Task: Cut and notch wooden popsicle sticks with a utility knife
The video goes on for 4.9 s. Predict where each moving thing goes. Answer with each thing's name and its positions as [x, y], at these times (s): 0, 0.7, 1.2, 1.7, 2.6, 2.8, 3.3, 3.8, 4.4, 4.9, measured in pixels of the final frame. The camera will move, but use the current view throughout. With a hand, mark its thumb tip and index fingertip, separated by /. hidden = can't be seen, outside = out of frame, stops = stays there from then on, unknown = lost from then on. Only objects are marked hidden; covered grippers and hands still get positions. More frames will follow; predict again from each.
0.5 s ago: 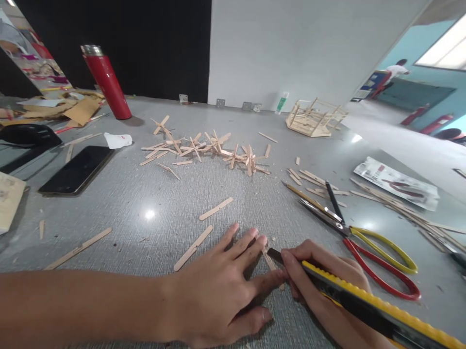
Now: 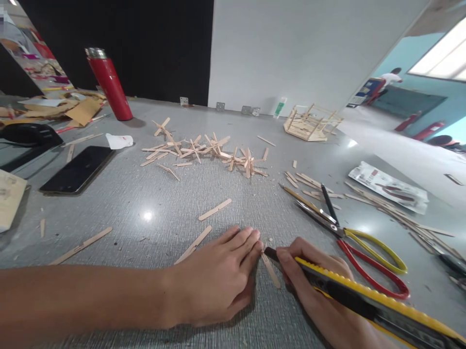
yellow and black utility knife: [348, 293] [349, 294] [350, 295] [345, 306] [346, 302] [347, 303] [343, 303] [332, 310] [353, 306] [338, 311]
right hand: [281, 246]/[291, 279] [277, 250]/[288, 283] [278, 248]/[288, 283] [276, 253]/[292, 284] [276, 251]/[288, 283] [276, 253]/[288, 283] [275, 253]/[289, 284] [277, 259]/[294, 289] [279, 253]/[290, 285] [276, 256]/[290, 285]

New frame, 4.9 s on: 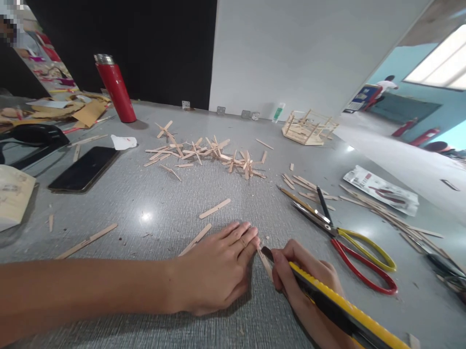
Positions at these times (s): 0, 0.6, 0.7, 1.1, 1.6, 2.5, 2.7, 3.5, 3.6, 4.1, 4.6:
yellow and black utility knife: [328, 301] [345, 301] [346, 299] [342, 299] [357, 284] [357, 236] [350, 248] [340, 245] stops
right hand: [272, 251]/[285, 279] [275, 247]/[286, 276] [274, 248]/[284, 275] [274, 250]/[284, 276] [271, 254]/[276, 259] [340, 196]/[346, 236] [329, 209]/[339, 249] [319, 212]/[331, 246] stops

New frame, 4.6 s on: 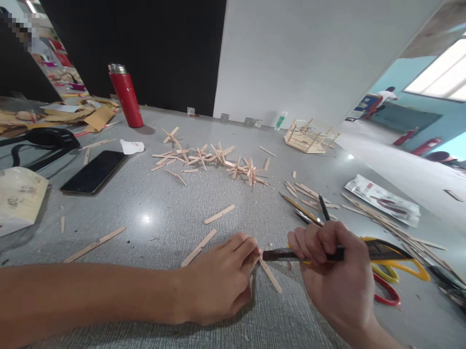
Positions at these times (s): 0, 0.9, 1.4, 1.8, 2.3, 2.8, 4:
yellow and black utility knife: [342, 253] [356, 297] [357, 305] [363, 318] [358, 297] [360, 293] [356, 293]
right hand: [323, 222]/[335, 255] [329, 248]/[340, 296] [340, 255]/[342, 306] [329, 271]/[353, 326] [334, 250]/[345, 298] [330, 249]/[346, 295] [333, 250]/[340, 294]

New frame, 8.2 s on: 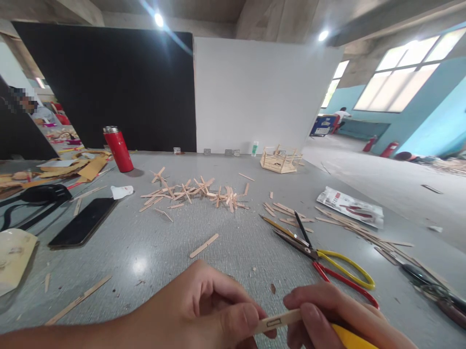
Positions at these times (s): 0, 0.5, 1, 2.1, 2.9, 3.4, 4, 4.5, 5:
yellow and black utility knife: hidden hidden [355, 309] [326, 279] [305, 287] [306, 289] [308, 293] [314, 307] [317, 320]
wooden popsicle stick with marked slot: [275, 322] [271, 314] [262, 285] [253, 303] [253, 298] [253, 298] [254, 298] [257, 302] [258, 302]
left hand: [269, 315]/[270, 338] [271, 322]/[266, 304] [245, 301]/[255, 294] outside/[256, 309] outside/[261, 308] outside/[260, 305] [237, 317]/[249, 283] [237, 317]/[242, 299] [238, 317]/[238, 307]

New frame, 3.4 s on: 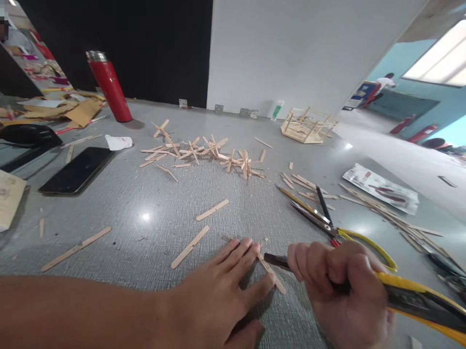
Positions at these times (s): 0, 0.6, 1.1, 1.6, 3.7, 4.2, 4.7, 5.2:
yellow and black utility knife: [361, 284] [360, 286] [364, 302] [369, 319] hidden [428, 306] [427, 303] [406, 300]
wooden popsicle stick with marked slot: [269, 270] [269, 270] [269, 273] [270, 273] [270, 272] [266, 276] [271, 280] [276, 273]
left hand: [263, 334]/[276, 278] [248, 285]/[263, 254] [247, 284]/[252, 267] [247, 284]/[247, 273] [248, 283]/[248, 270] [253, 291]/[259, 280] [250, 298]/[272, 296] [264, 306]/[283, 283]
right hand: [335, 243]/[344, 287] [326, 239]/[334, 288] [330, 247]/[338, 298] [329, 257]/[337, 309] unknown

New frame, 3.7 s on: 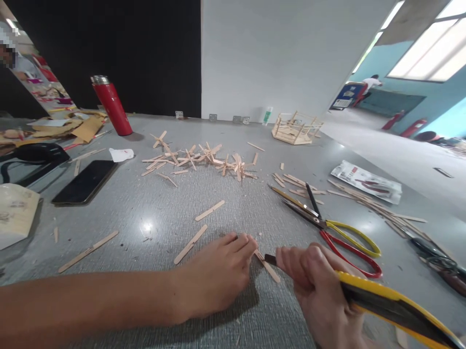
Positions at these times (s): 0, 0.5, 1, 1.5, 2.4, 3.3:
yellow and black utility knife: hidden [372, 264] [376, 264] [364, 266] [338, 268] [340, 268]
left hand: [245, 274]/[245, 263] [249, 279]/[255, 270] [246, 283]/[266, 281] [259, 290]/[276, 270] [262, 299]/[274, 262] [258, 291]/[272, 259]

